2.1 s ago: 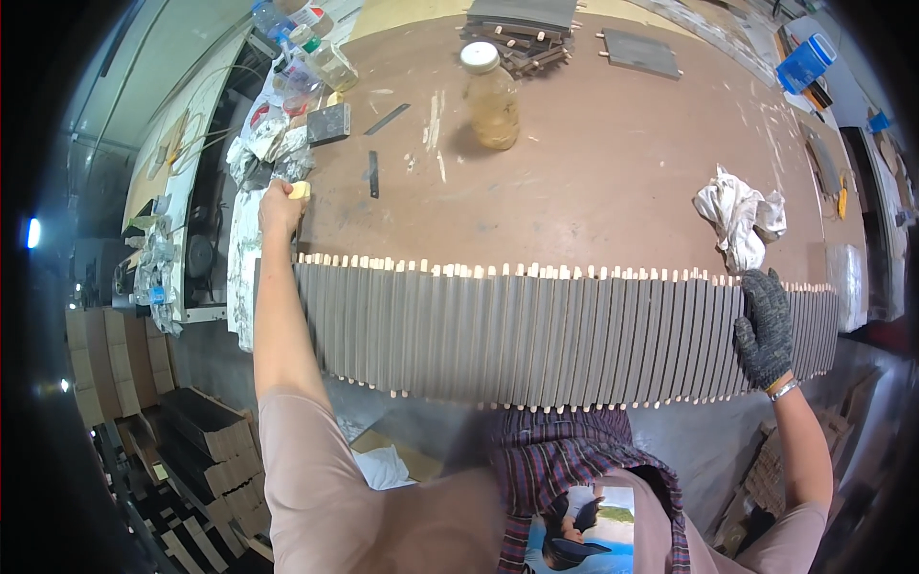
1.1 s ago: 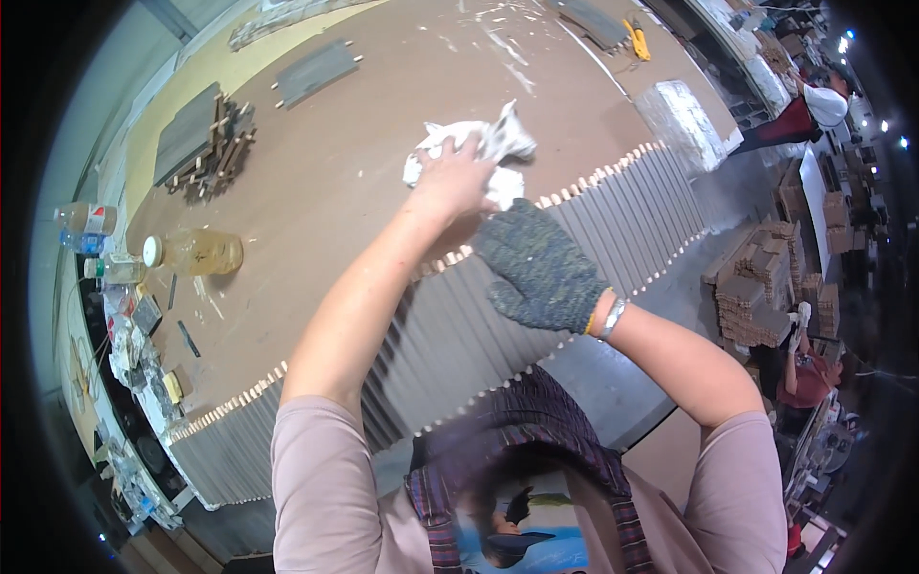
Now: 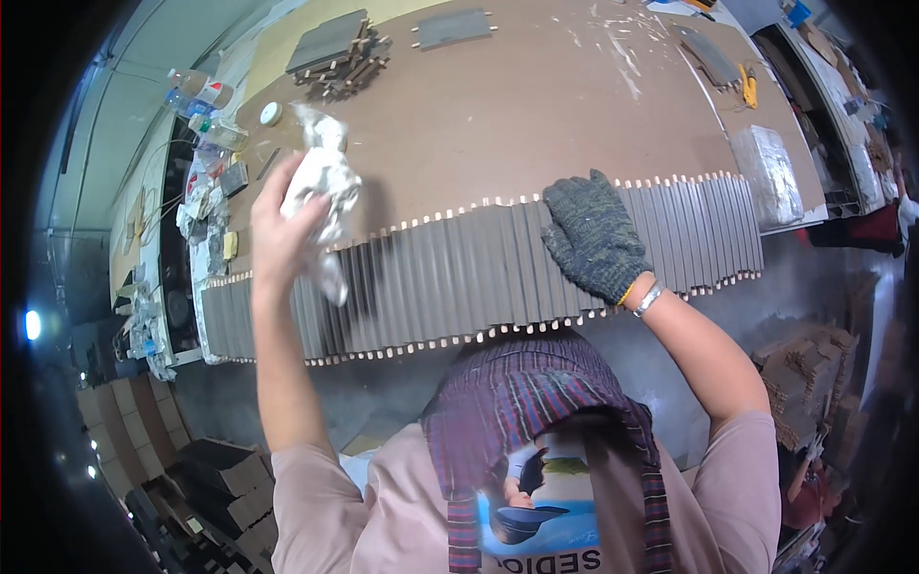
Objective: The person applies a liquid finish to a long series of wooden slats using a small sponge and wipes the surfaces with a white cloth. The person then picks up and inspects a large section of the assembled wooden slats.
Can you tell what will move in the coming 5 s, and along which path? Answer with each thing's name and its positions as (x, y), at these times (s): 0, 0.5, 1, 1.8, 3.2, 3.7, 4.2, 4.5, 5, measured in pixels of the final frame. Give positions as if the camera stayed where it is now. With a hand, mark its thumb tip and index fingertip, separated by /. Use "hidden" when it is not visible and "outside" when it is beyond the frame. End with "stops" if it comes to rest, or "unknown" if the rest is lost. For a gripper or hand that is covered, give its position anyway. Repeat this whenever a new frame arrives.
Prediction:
white cloth: (324, 187) (433, 259) (319, 184) (420, 231) (330, 348) (292, 339) (274, 380) (255, 292) (258, 303)
left hand: (327, 206)/(323, 173) (403, 267)/(406, 236) (337, 227)/(353, 212) (404, 245)/(415, 195) (322, 358)/(339, 339) (272, 346)/(281, 322) (261, 383)/(268, 368) (241, 303)/(248, 283) (247, 306)/(257, 293)
right hand: (554, 228)/(553, 194) (555, 229)/(553, 194) (556, 228)/(554, 193) (557, 229)/(555, 194) (556, 230)/(556, 191) (561, 228)/(558, 190) (564, 229)/(559, 191) (474, 280)/(471, 228) (393, 327)/(384, 280)

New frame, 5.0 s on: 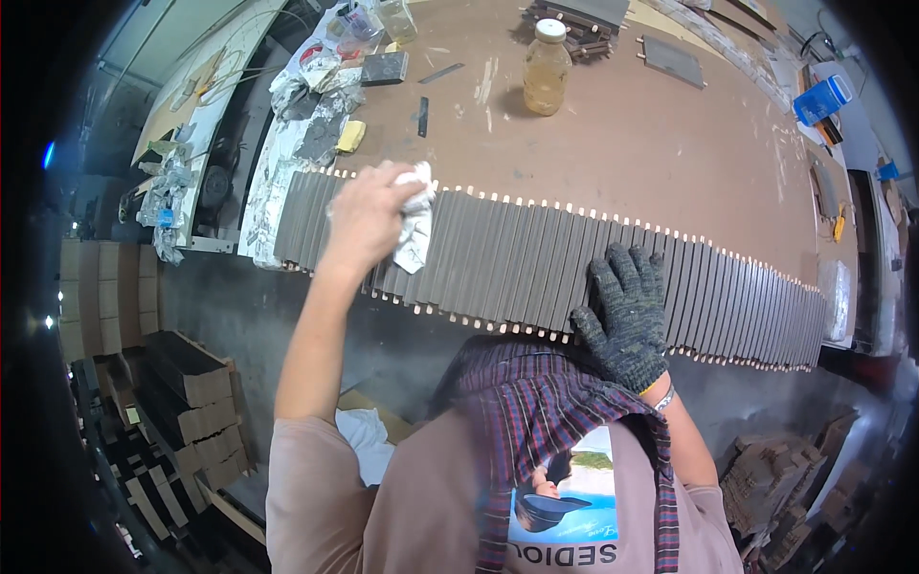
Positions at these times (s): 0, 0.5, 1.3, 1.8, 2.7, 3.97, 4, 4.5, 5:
white cloth: (411, 214) (454, 202) (404, 302) (515, 250) (527, 257) (392, 298) (379, 271) (326, 233) (367, 211)
left hand: (390, 210)/(412, 202) (427, 221)/(457, 196) (410, 309)/(432, 304) (503, 232)/(529, 230) (497, 246)/(522, 242) (371, 281)/(388, 275) (356, 259)/(374, 249) (312, 233)/(328, 217) (351, 213)/(371, 201)

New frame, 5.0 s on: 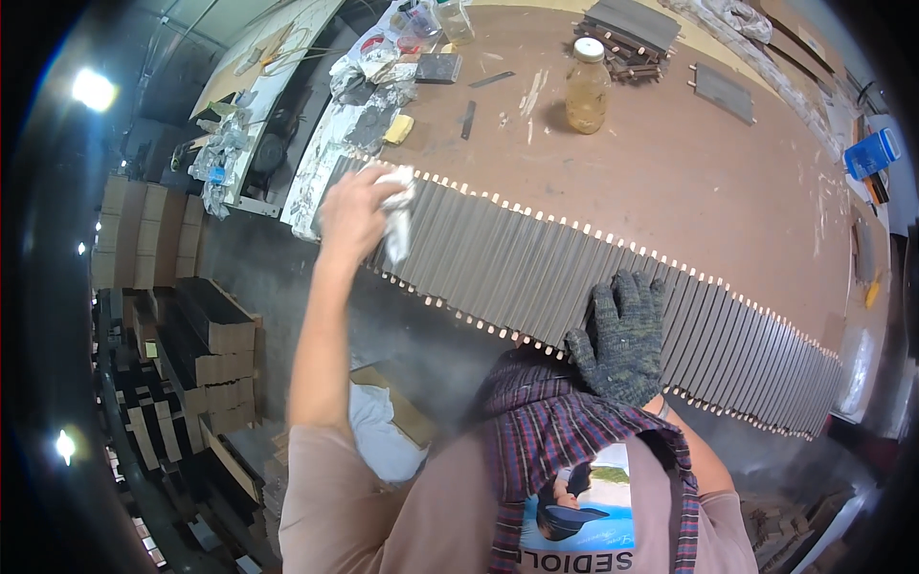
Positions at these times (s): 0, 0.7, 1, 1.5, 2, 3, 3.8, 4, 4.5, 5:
white cloth: (395, 205) (394, 232) (379, 295) (323, 198) (321, 187) (329, 176) (343, 167) (314, 216) (303, 214) (312, 246)
left hand: (379, 206)/(399, 197) (397, 231)/(417, 221) (375, 298)/(392, 294) (314, 182)/(329, 174) (326, 189)/(332, 173) (327, 183)/(343, 177) (340, 180)/(358, 169) (320, 213)/(342, 210) (311, 218)/(331, 209) (307, 245)/(324, 239)

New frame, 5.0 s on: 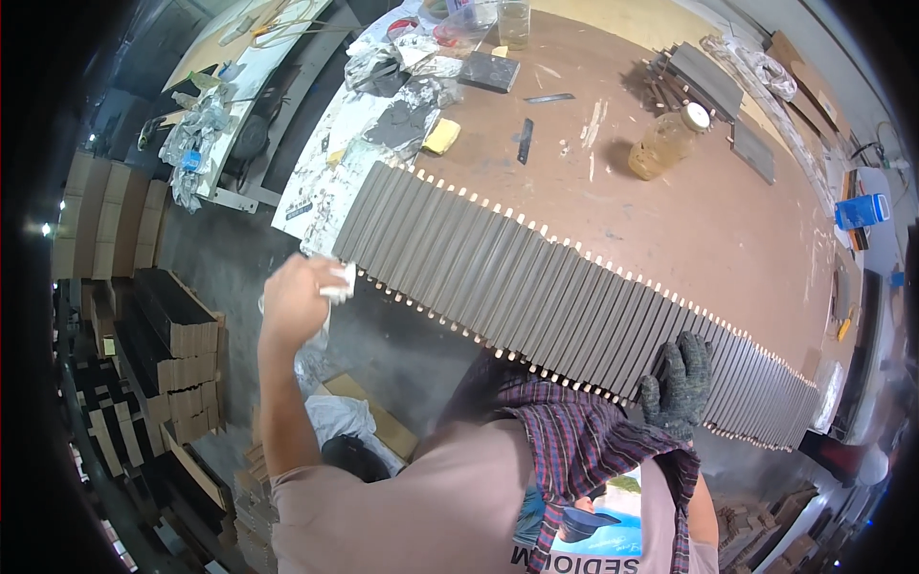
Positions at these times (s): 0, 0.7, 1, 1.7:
white cloth: (327, 284) (373, 170) (372, 158) (340, 259)
left hand: (322, 283)/(342, 275) (372, 183)/(396, 180) (372, 173)/(401, 156) (343, 265)/(368, 260)

